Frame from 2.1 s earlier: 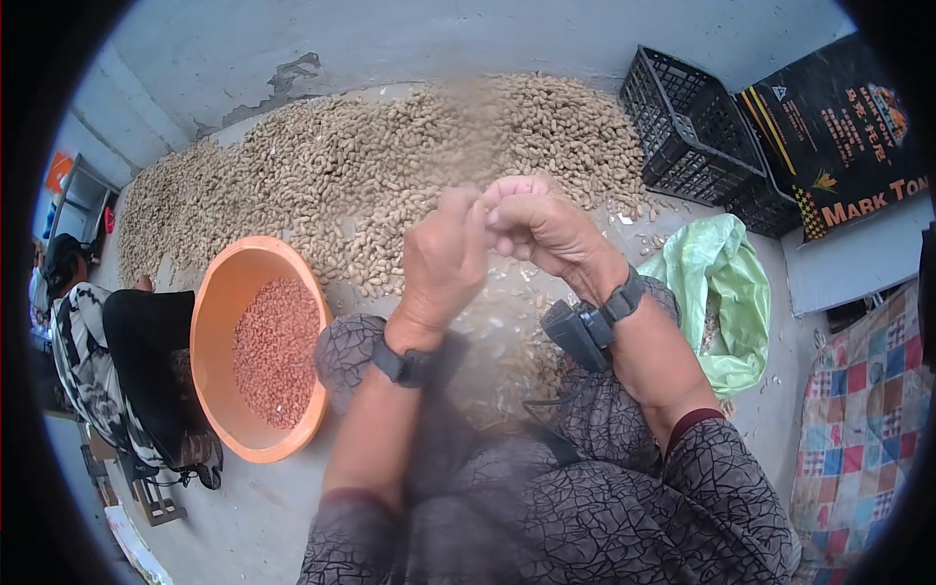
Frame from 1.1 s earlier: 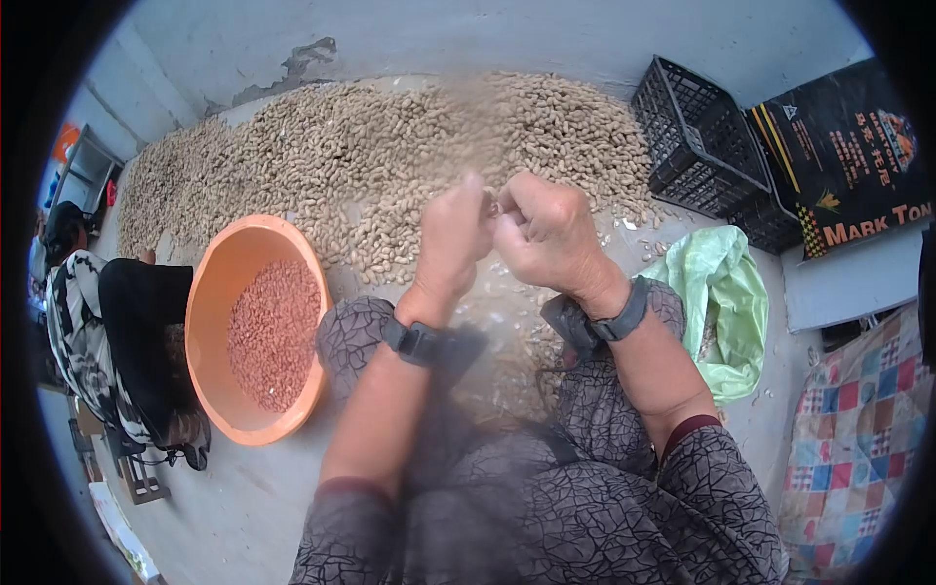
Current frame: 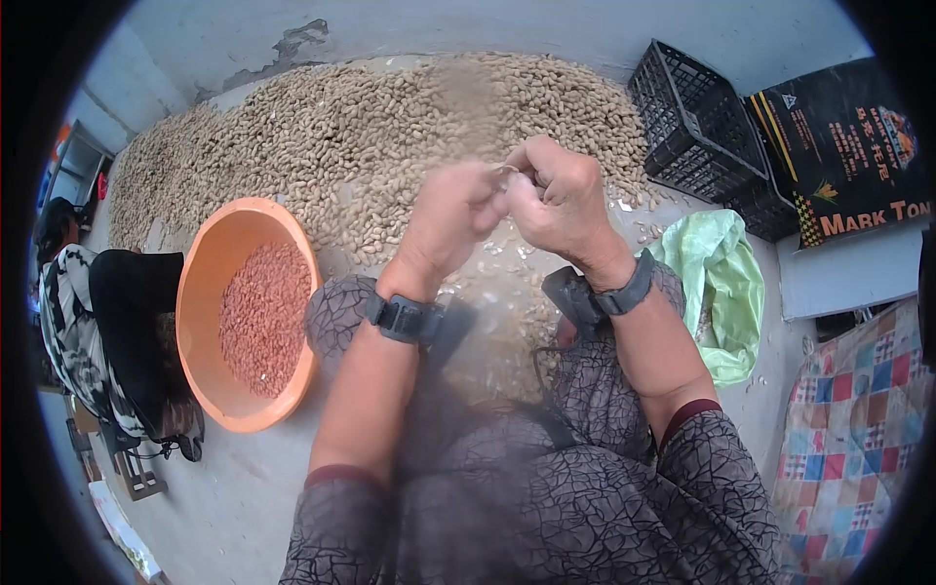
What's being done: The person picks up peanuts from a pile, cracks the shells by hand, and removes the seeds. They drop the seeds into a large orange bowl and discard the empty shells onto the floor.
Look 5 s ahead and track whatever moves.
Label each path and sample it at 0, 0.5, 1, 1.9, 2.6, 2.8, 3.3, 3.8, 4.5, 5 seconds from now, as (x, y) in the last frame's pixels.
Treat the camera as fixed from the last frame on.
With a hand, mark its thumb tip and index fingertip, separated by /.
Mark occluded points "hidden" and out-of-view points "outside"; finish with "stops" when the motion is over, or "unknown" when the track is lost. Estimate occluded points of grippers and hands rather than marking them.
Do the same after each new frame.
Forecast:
peanut pod: hidden (551, 189) (534, 179) (498, 157) hidden hidden hidden hidden (499, 150) (497, 157)
left hand: (488, 185)/(508, 179) (511, 176)/(523, 172) (521, 187)/(523, 193) (480, 153)/(497, 155) (488, 156)/(506, 169) (491, 154)/(511, 173) (492, 154)/(518, 183) (489, 169)/(515, 173) (488, 165)/(512, 157) (487, 164)/(511, 174)
right hand: (521, 180)/(523, 177) (537, 136)/(524, 173) (522, 143)/(507, 184) (512, 147)/(503, 158) (490, 163)/(492, 184) (487, 165)/(488, 188) (494, 159)/(500, 184) (498, 147)/(498, 182) (485, 158)/(495, 180) (486, 170)/(504, 189)

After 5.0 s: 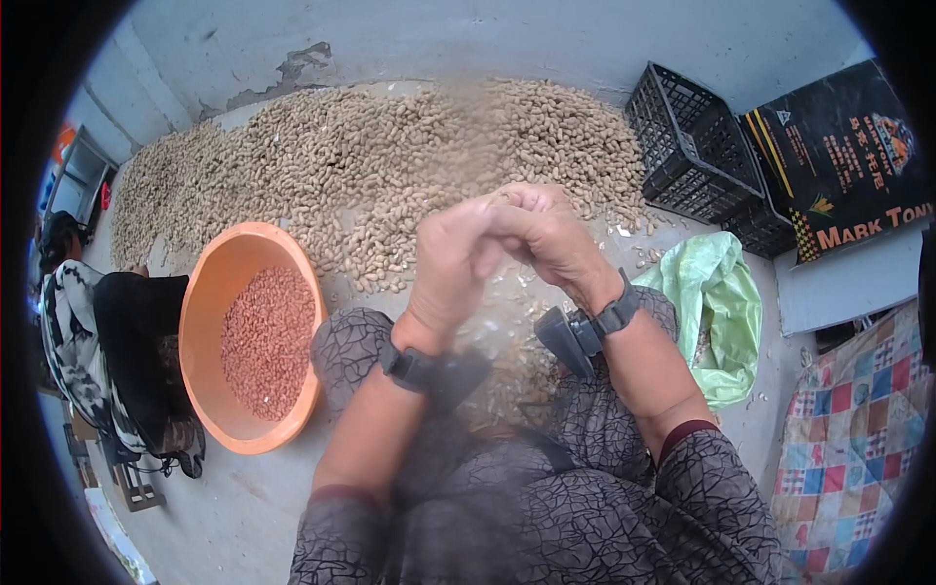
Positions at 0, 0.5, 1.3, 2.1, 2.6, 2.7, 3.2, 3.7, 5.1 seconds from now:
peanut pod: (499, 197) hidden hidden (510, 217) hidden hidden hidden hidden hidden
peanut pod: hidden hidden hidden hidden (537, 215) (541, 211) (482, 191) (490, 207) (507, 217)
left hand: (489, 205)/(513, 214) (481, 192)/(499, 211) (484, 193)/(497, 228) (503, 216)/(507, 241) (513, 220)/(534, 223) (509, 214)/(529, 214) (467, 195)/(485, 194) (476, 192)/(487, 194) (486, 200)/(505, 200)
right hand: (489, 210)/(506, 228) (494, 196)/(497, 213) (494, 188)/(492, 219) (515, 190)/(512, 228) (534, 171)/(528, 184) (536, 171)/(531, 187) (497, 198)/(494, 193) (499, 199)/(498, 209) (527, 216)/(529, 218)

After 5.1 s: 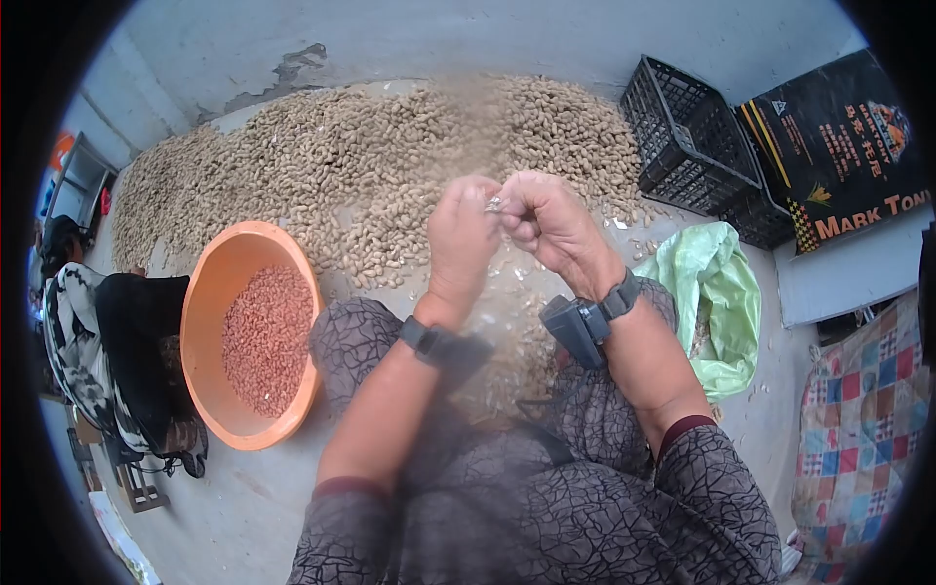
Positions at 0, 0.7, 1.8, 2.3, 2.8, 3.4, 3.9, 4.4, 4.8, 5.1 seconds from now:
left hand: (473, 188)/(492, 188) (467, 181)/(483, 172) (490, 196)/(493, 186) (488, 191)/(493, 189) (468, 185)/(483, 178) (486, 196)/(494, 186) (484, 199)/(493, 190) (493, 208)/(503, 209) (495, 195)/(504, 197) (489, 194)/(496, 205)
right hand: (513, 203)/(515, 205) (489, 196)/(493, 207) (503, 190)/(510, 202) (516, 193)/(524, 209) (507, 182)/(504, 193) (495, 183)/(493, 189) (497, 192)/(496, 194) (506, 205)/(508, 207) (511, 196)/(513, 202) (505, 200)/(505, 206)

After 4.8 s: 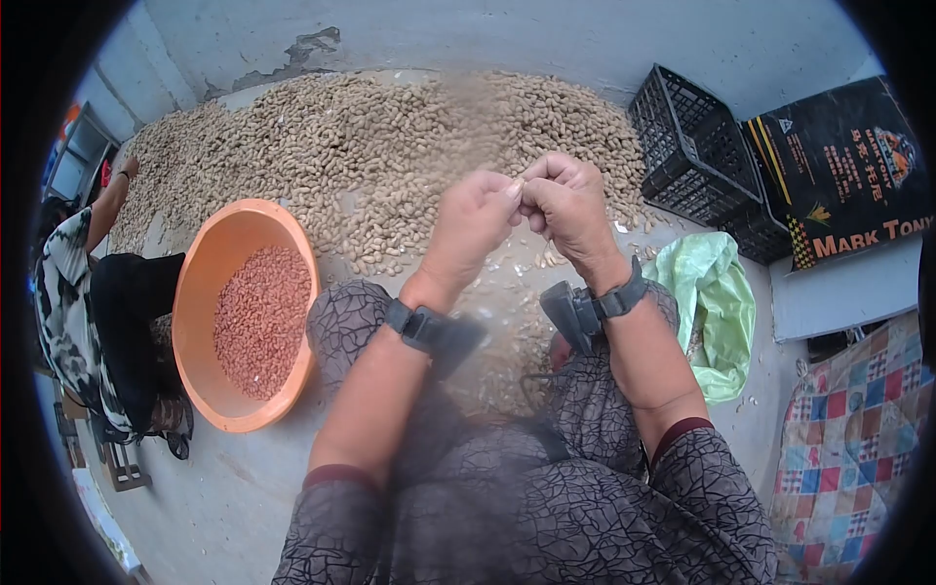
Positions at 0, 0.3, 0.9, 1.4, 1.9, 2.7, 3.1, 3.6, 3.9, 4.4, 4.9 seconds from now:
left hand: (512, 184)/(519, 187) (505, 183)/(511, 194) (479, 172)/(493, 177) (487, 171)/(511, 170) (483, 176)/(499, 191) (532, 209)/(541, 220) (505, 185)/(519, 206) (512, 186)/(515, 181) (500, 181)/(509, 192) (514, 184)/(536, 177) (516, 181)/(532, 198)
right hand: (528, 186)/(530, 192) (521, 190)/(521, 195) (522, 187)/(522, 194) (504, 180)/(490, 184) (504, 193)/(501, 184) (530, 159)/(513, 199) (523, 166)/(516, 182) (524, 172)/(521, 184) (516, 165)/(516, 183) (505, 183)/(493, 194) (512, 179)/(496, 186)

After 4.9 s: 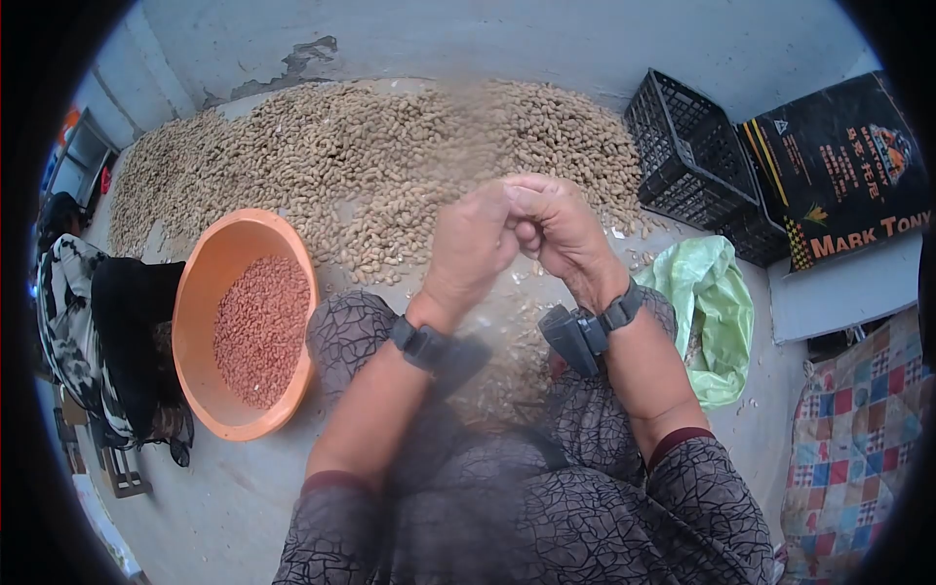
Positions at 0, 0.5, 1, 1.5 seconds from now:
left hand: (510, 190)/(527, 207) (486, 186)/(502, 179) (491, 195)/(500, 204) (497, 204)/(501, 213)
right hand: (506, 188)/(490, 195) (517, 168)/(507, 181) (507, 186)/(501, 186) (515, 197)/(508, 200)

